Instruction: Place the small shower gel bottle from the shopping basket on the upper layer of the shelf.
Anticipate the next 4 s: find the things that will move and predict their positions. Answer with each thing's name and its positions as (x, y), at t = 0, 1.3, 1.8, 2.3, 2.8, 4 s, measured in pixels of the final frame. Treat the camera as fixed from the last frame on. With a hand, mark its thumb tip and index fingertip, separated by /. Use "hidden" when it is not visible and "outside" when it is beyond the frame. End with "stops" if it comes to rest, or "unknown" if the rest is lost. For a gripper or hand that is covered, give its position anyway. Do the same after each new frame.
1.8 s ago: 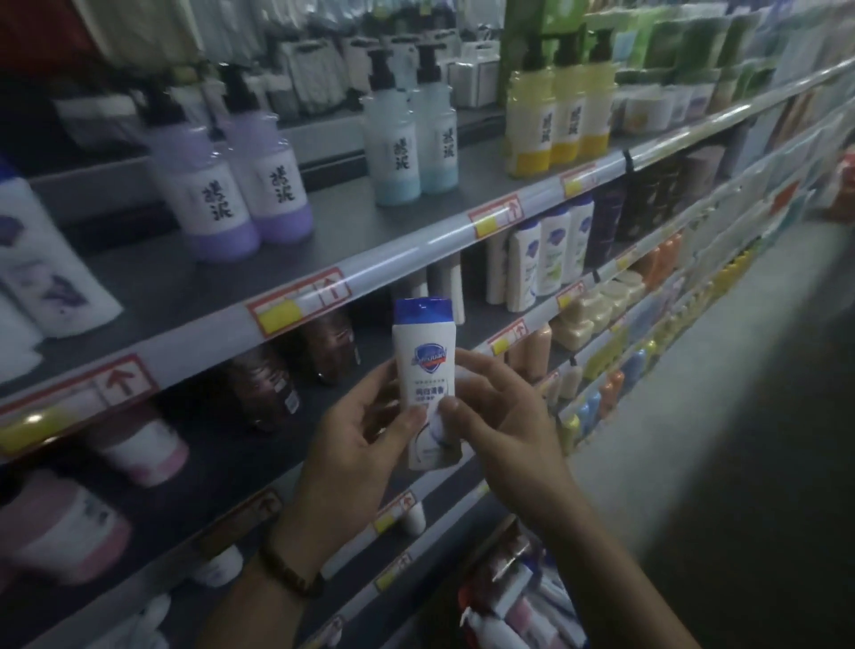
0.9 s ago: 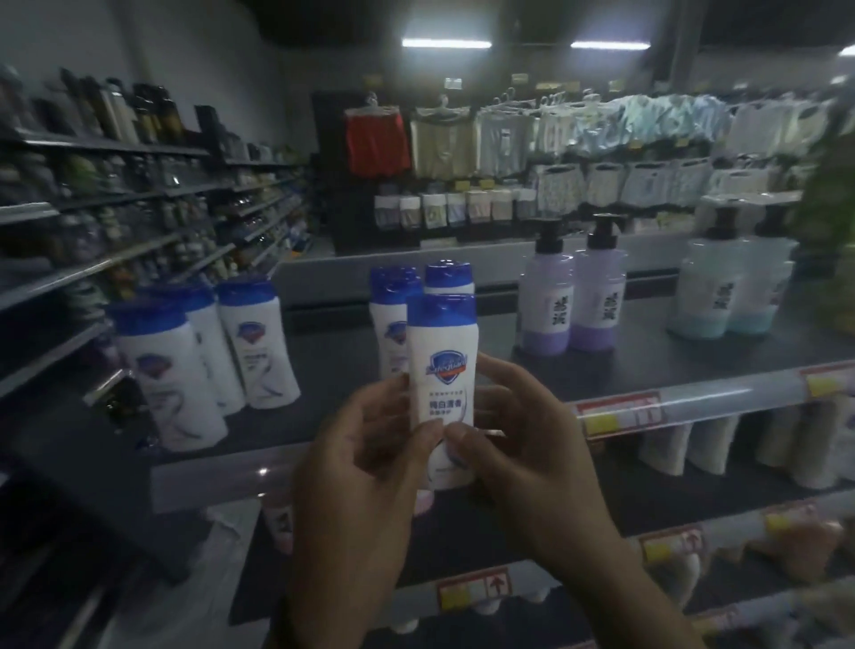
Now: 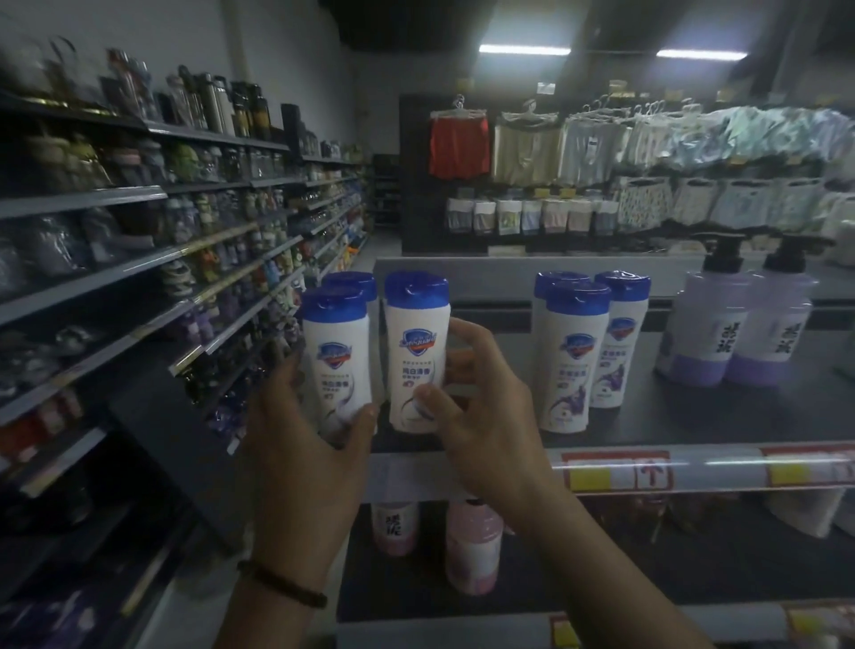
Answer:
left hand: (377, 415)/(305, 353) (382, 418)/(328, 368) (383, 417)/(330, 367) (374, 422)/(309, 359) (457, 429)/(442, 410) outside
right hand: (424, 388)/(440, 324) (411, 408)/(423, 359) (413, 407)/(423, 353) (422, 403)/(440, 352) (510, 417)/(508, 399) outside

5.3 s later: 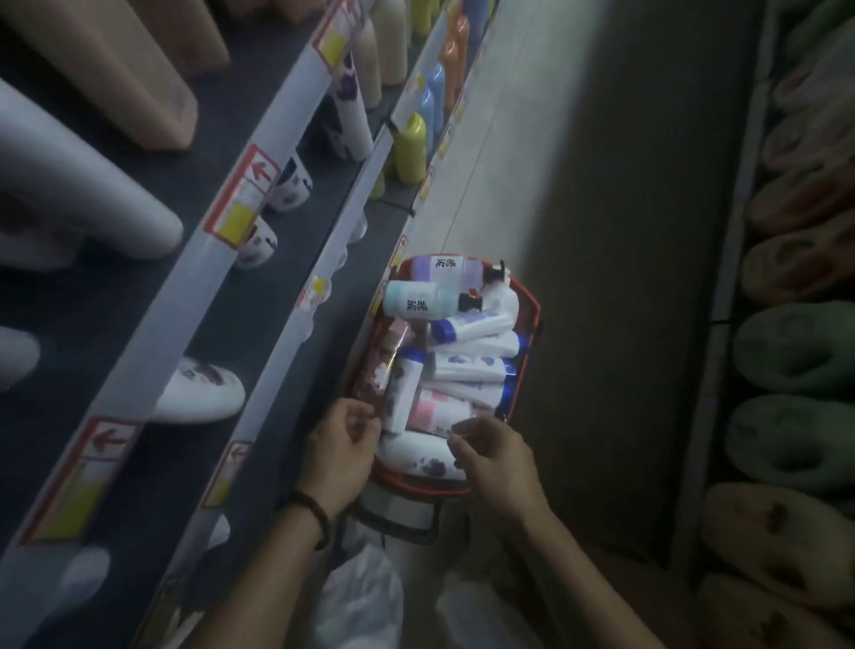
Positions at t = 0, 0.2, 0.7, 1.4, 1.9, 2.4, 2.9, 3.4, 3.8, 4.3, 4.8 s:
small white shower gel bottle with blue cap and lavender print: (402, 391) (402, 391) (403, 375) (404, 381) (411, 388) (424, 368) (404, 197) hidden hidden hidden hidden
left hand: (375, 420)/(373, 411) (376, 401)/(378, 391) (383, 401)/(384, 390) (395, 402)/(395, 389) (415, 410)/(407, 387) (411, 398)/(405, 365) unknown
right hand: (454, 434)/(454, 430) (421, 414)/(427, 410) (394, 393)/(406, 388) (401, 399)/(408, 391) (418, 400)/(414, 391) (444, 380)/(434, 364) (474, 292)/(440, 222) unknown

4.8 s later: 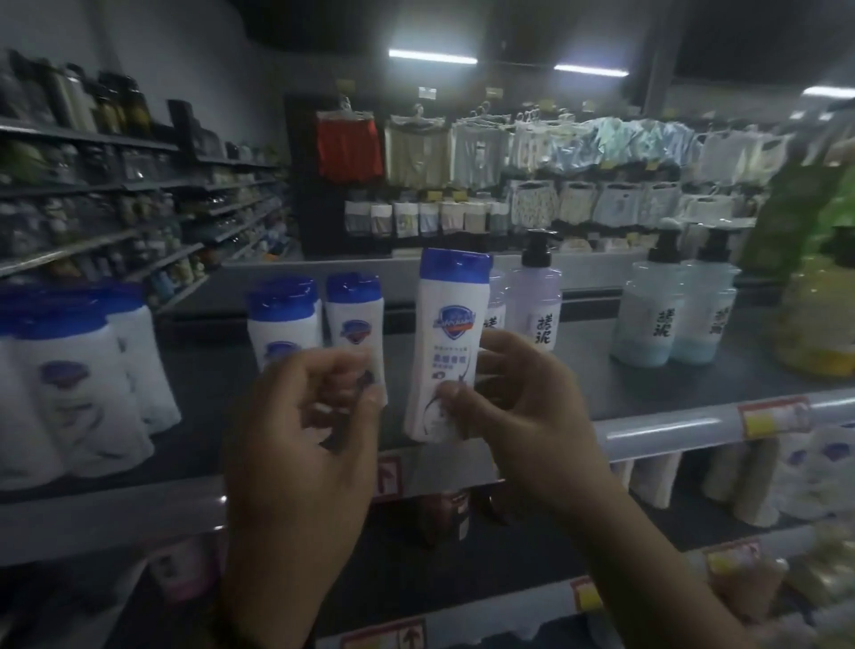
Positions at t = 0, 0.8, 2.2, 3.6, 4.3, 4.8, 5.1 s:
small white shower gel bottle with blue cap and lavender print: (448, 347) (347, 362) (351, 362) (377, 375) hidden hidden hidden
left hand: (379, 390)/(362, 365) (313, 408)/(251, 346) (315, 408)/(263, 350) (623, 468)/(631, 458) outside outside outside
right hand: (448, 391)/(453, 353) (355, 398)/(365, 350) (360, 405)/(371, 349) (657, 475)/(649, 460) outside outside outside

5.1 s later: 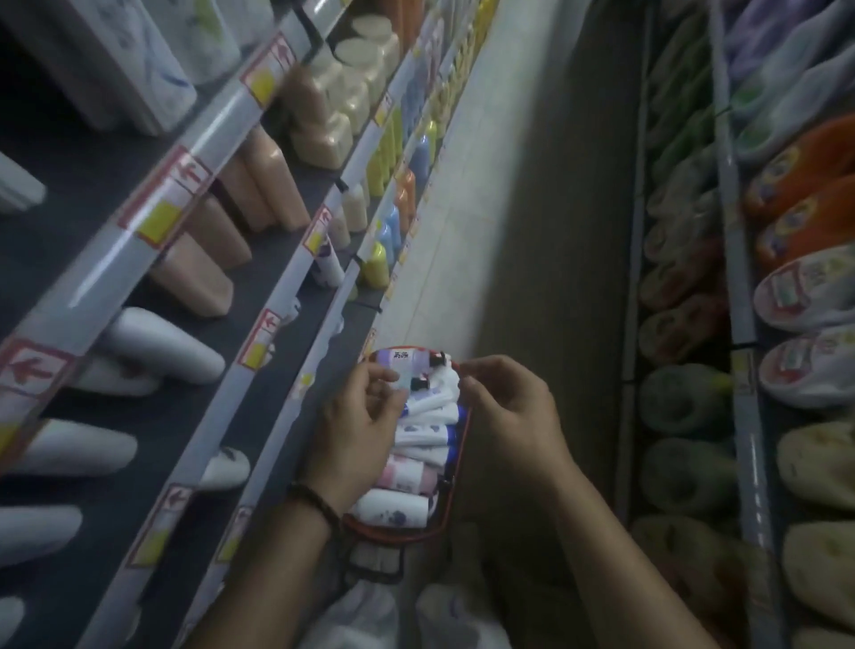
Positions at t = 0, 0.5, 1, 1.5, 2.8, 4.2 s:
small white shower gel bottle with blue cap: (427, 400) (427, 400) (427, 400) (425, 399) (434, 382) (371, 223)
left hand: (399, 389)/(396, 382) (418, 416)/(414, 408) (413, 415)/(407, 402) (418, 410)/(411, 392) (432, 366)/(426, 373) (377, 252)/(356, 218)
right hand: (465, 376)/(462, 369) (461, 409)/(460, 403) (443, 414)/(442, 408) (441, 412)/(440, 408) (443, 394)/(445, 374) (403, 253)/(400, 253)

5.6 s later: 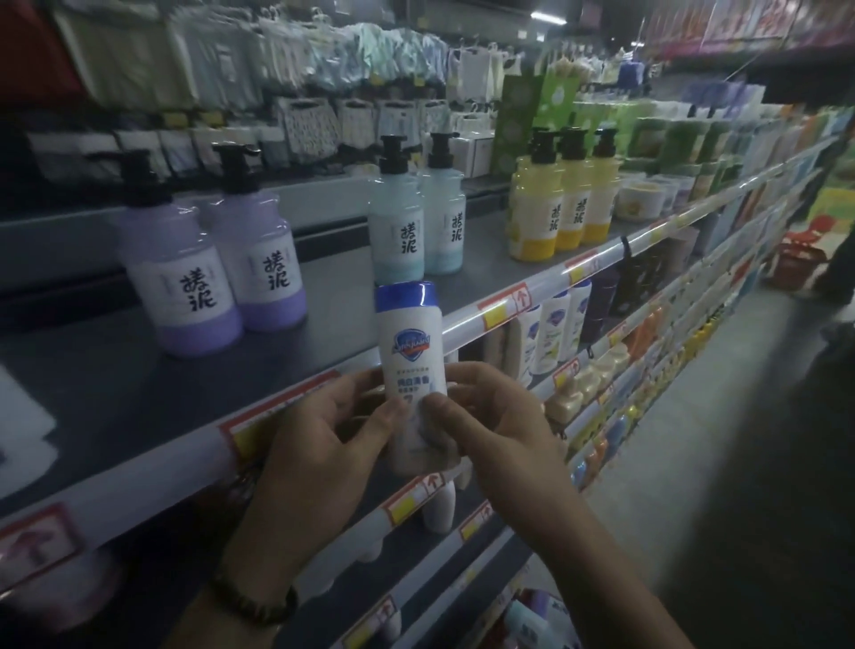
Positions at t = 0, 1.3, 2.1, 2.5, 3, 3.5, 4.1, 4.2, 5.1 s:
small white shower gel bottle with blue cap: (414, 377) hidden hidden hidden outside hidden hidden hidden hidden
left hand: (401, 409)/(403, 369) outside unknown
right hand: (435, 401)/(432, 381) outside outside outside outside outside outside outside (239, 551)/(218, 566)

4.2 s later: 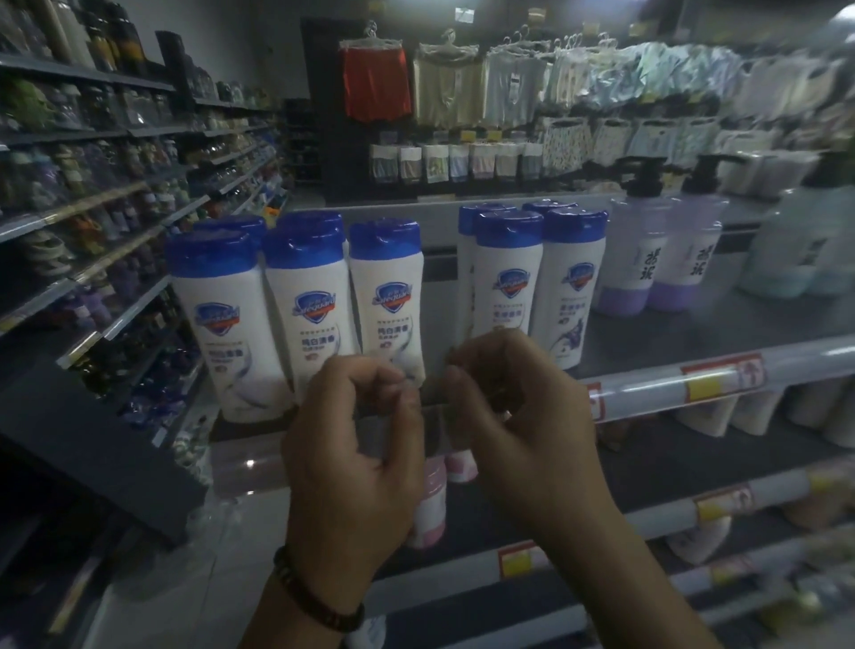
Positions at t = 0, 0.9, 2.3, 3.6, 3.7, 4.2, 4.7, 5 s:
left hand: (409, 387)/(396, 386) (812, 456)/(803, 468) outside outside outside outside outside outside
right hand: (454, 375)/(458, 372) (803, 457)/(800, 460) outside outside outside outside outside outside

